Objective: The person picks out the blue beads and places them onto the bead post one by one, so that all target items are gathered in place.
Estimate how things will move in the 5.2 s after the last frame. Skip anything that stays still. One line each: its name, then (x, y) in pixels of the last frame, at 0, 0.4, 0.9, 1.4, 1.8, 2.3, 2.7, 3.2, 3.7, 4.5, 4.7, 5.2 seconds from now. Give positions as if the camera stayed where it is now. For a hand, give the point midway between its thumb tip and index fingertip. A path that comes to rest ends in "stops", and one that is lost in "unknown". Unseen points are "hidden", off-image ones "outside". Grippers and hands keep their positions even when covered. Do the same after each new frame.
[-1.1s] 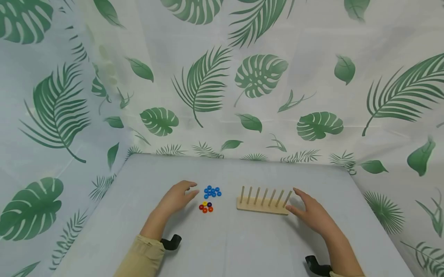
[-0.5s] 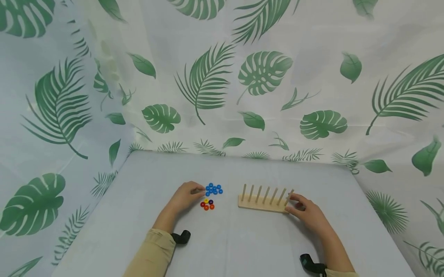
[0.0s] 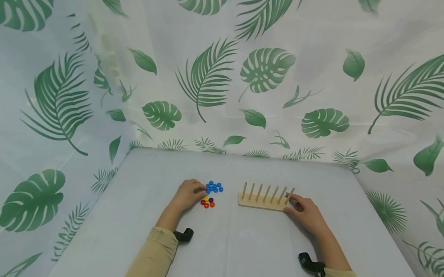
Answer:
blue bead: (208, 191) (209, 191) (208, 190) (206, 187) (215, 182) (231, 179) (239, 179) (246, 181) (246, 184) (244, 191) stops
left hand: (215, 191) (216, 191) (216, 191) (215, 189) (223, 183) (238, 181) (248, 180) (254, 182) (254, 184) (252, 191) stops

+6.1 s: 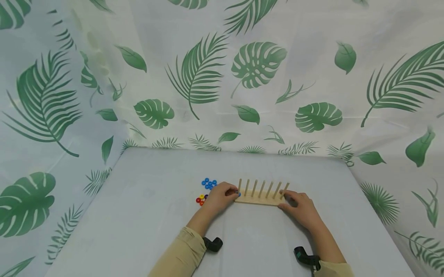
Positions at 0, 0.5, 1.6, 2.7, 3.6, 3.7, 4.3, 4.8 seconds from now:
blue bead: (203, 182) (203, 182) (203, 182) (204, 182) (203, 181) (203, 181) (208, 175) (222, 173)
left hand: (246, 192) (242, 185) (210, 180) (212, 183) (211, 182) (211, 181) (217, 175) (231, 175)

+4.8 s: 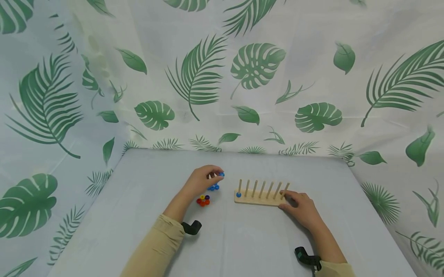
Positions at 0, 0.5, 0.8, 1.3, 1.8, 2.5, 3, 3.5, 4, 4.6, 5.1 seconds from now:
blue bead: (222, 174) (236, 178) (238, 178) (240, 178) (240, 182) (240, 189) (239, 191) stops
left hand: (231, 176) (245, 179) (247, 179) (249, 179) (249, 183) (248, 188) (248, 191) (247, 192) (247, 192) (235, 181) (213, 176)

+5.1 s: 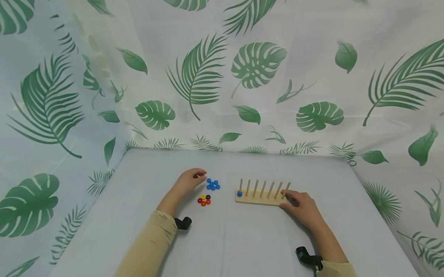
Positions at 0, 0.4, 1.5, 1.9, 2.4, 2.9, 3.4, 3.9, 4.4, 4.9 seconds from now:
blue bead: (209, 180) (209, 180) (208, 180) (208, 180) (207, 180) (209, 174) (222, 172) (233, 175) (240, 177) (242, 179)
left hand: (214, 175) (213, 178) (216, 180) (216, 180) (215, 180) (216, 175) (230, 175) (241, 176) (249, 178) (250, 180)

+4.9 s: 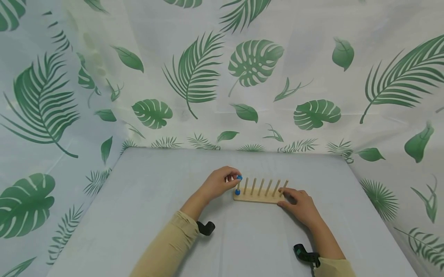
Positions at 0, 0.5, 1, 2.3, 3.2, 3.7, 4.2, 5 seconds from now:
blue bead: (239, 177) (239, 182) (238, 186) stops
left hand: (248, 178) (247, 182) (247, 186) (246, 189) (241, 179) (221, 173) (215, 181) (214, 185)

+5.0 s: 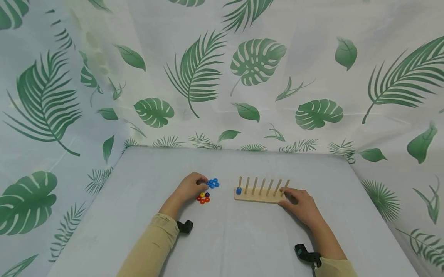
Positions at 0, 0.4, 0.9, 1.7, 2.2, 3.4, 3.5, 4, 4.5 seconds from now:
blue bead: (208, 184) (208, 183) (208, 183) (218, 173) (232, 172) (241, 178) (241, 179) (240, 184) (239, 187)
left hand: (216, 184) (216, 184) (215, 184) (227, 175) (241, 173) (249, 179) (248, 180) (248, 184) (247, 186)

